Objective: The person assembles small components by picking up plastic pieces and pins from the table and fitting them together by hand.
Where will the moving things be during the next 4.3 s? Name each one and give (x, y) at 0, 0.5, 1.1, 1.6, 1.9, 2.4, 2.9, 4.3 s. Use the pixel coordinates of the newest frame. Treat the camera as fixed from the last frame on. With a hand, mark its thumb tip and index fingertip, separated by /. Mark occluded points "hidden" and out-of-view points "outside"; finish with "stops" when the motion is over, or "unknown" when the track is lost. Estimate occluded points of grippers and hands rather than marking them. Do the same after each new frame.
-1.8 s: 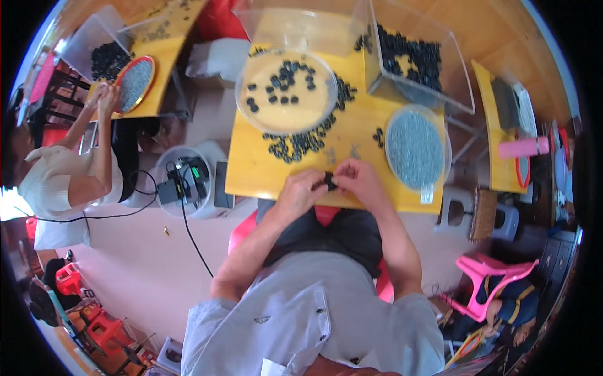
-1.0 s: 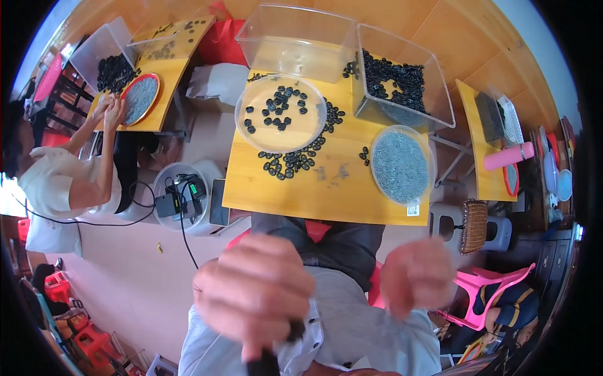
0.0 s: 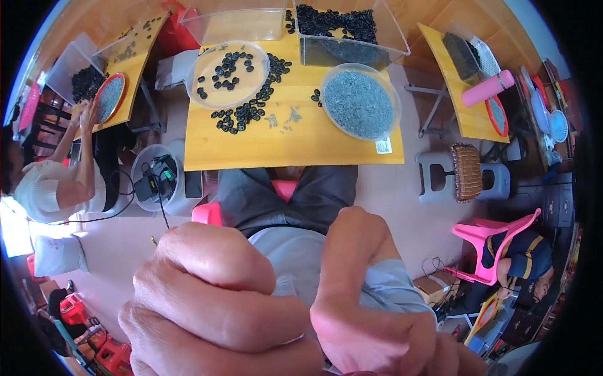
left hand: outside (351, 348)/(365, 291) (343, 293)/(349, 254) (241, 307)/(201, 270) (229, 278)/(199, 227) (227, 277)/(191, 251) (213, 290)/(211, 281) (270, 281)/(263, 288)
right hand: outside outside (453, 337)/(511, 325) outside outside/(445, 347) (334, 99)/(306, 99) (326, 96)/(298, 99) (294, 204)/(294, 197)

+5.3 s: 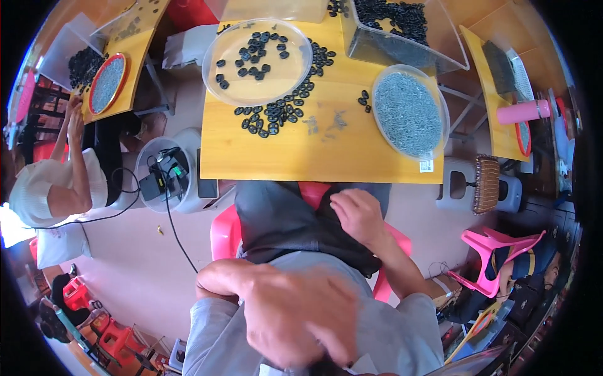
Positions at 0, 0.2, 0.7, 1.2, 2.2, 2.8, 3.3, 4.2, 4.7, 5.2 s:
black oval plastic piece: (367, 108) (367, 108) (354, 109) (342, 111) (329, 158) (323, 167) (304, 152) (300, 151) (298, 151) (303, 153)
left hand: (304, 361)/(313, 350) (353, 248)/(340, 235) (329, 224)/(337, 212) (327, 223)/(335, 209) (319, 175)/(322, 163) (311, 174)/(319, 162) (300, 157)/(304, 146) stops
right hand: (335, 205)/(337, 199) (350, 170)/(359, 148) (321, 118)/(352, 92) (353, 112)/(353, 107) (340, 157)/(337, 147) (330, 168)/(330, 160) (352, 136)/(351, 133) (339, 137)/(339, 134) (363, 137)/(362, 134) (366, 150)/(363, 147)

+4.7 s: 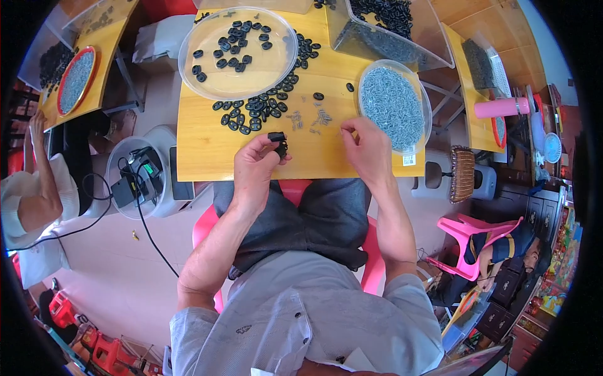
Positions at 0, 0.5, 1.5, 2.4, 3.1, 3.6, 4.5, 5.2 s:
black oval plastic piece: (284, 147) (288, 149) (292, 151) (293, 152) (295, 152) (295, 153) (296, 152) (294, 146)
small metal pin: hidden hidden hidden hidden (319, 132) (302, 151) (299, 151) hidden
left hand: (279, 154)/(282, 136) (282, 155)/(285, 139) (287, 156)/(289, 143) (287, 159)/(291, 143) (289, 159)/(293, 145) (290, 157)/(293, 145) (291, 158)/(294, 147) (286, 150)/(289, 139)
right hand: (348, 130)/(347, 127) (351, 144)/(348, 141) (343, 127)/(345, 127) (343, 130)/(341, 125) (329, 139)/(328, 134) (308, 153)/(307, 148) (306, 152)/(305, 152) (322, 134)/(318, 130)

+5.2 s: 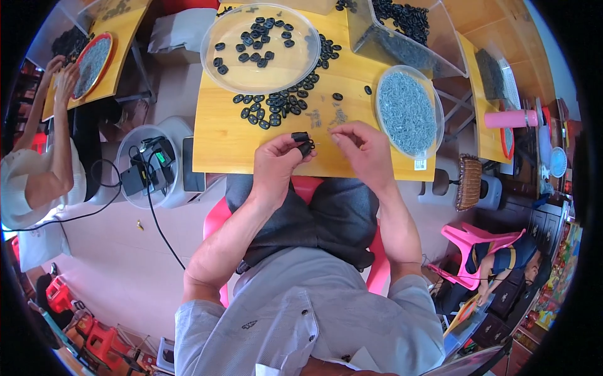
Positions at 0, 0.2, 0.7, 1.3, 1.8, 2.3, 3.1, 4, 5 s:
black oval plastic piece: (311, 144) (308, 144) (306, 143) (308, 145) (315, 151) (315, 155) stops
black oval plastic piece: (337, 97) (337, 97) (337, 96) (334, 142) (323, 151) (334, 152) (324, 155) stops
left hand: (303, 148)/(307, 137) (302, 147)/(305, 136) (300, 147)/(303, 135) (302, 149)/(305, 138) (310, 154)/(312, 143) (306, 158)/(309, 148) stops
right hand: (339, 134)/(336, 130) (352, 102)/(350, 98) (343, 99)/(342, 93) (337, 148)/(334, 138) (329, 152)/(328, 143) (336, 160)/(331, 145) (328, 161)/(324, 148) stops

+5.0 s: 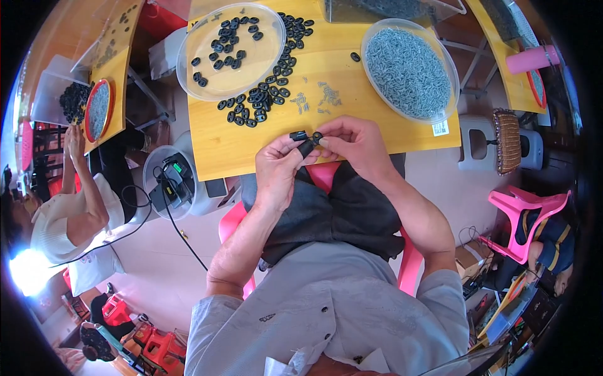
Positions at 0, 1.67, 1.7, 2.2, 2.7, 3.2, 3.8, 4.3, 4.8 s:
black oval plastic piece: (318, 136) (314, 148) (314, 148) (318, 143) (317, 136) (315, 136) (315, 139) (324, 147) (322, 148)
left hand: (304, 145)/(308, 136) (299, 145)/(308, 139) (299, 145)/(308, 139) (301, 152)/(307, 135) (301, 148)/(304, 137) (300, 148)/(303, 137) (304, 147)/(305, 139) (311, 158)/(316, 141) (314, 159)/(311, 144)
right hand: (324, 140)/(319, 134) (327, 163)/(321, 154) (327, 165)/(321, 155) (328, 149)/(323, 139) (323, 142)/(322, 132) (323, 140)/(320, 133) (321, 142)/(319, 136) (327, 145)/(327, 135) (325, 147)/(326, 137)

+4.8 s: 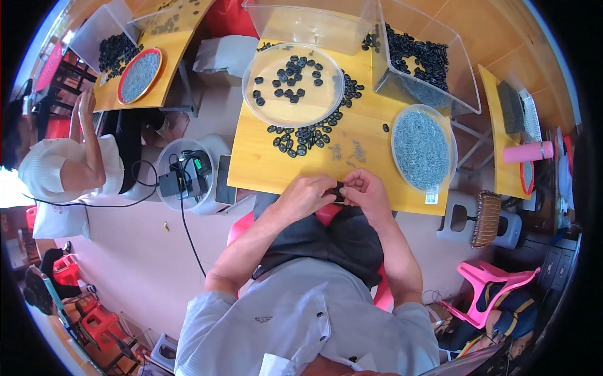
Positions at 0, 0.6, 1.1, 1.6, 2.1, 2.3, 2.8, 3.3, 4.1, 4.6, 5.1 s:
black oval plastic piece: (338, 192) (334, 180) hidden hidden hidden hidden hidden hidden hidden hidden hidden
black oval plastic piece: (340, 190) (335, 177) hidden hidden hidden hidden hidden hidden hidden hidden hidden
handful of black plastic pieces: hidden hidden hidden hidden (396, 59) (396, 59) (396, 63) (411, 66) (421, 65) (431, 69) (431, 67)
left hand: (331, 197)/(333, 184) (329, 190)/(326, 177) (326, 185)/(319, 183) (326, 183)/(320, 182) (327, 182)/(321, 182) (327, 184)/(320, 183) (328, 180)/(319, 182) (327, 181)/(320, 181) (365, 178)/(362, 147) (365, 169)/(360, 140) (369, 171)/(366, 143)
right hand: (342, 190)/(345, 182) (340, 176)/(341, 169) (361, 124)/(360, 120) (447, 112)/(448, 102) (399, 86)/(388, 62) (397, 75)/(391, 48) (394, 84)/(388, 63) (399, 78)/(394, 72) (406, 64)/(406, 60) (411, 63)/(412, 60) (416, 58)/(416, 53)

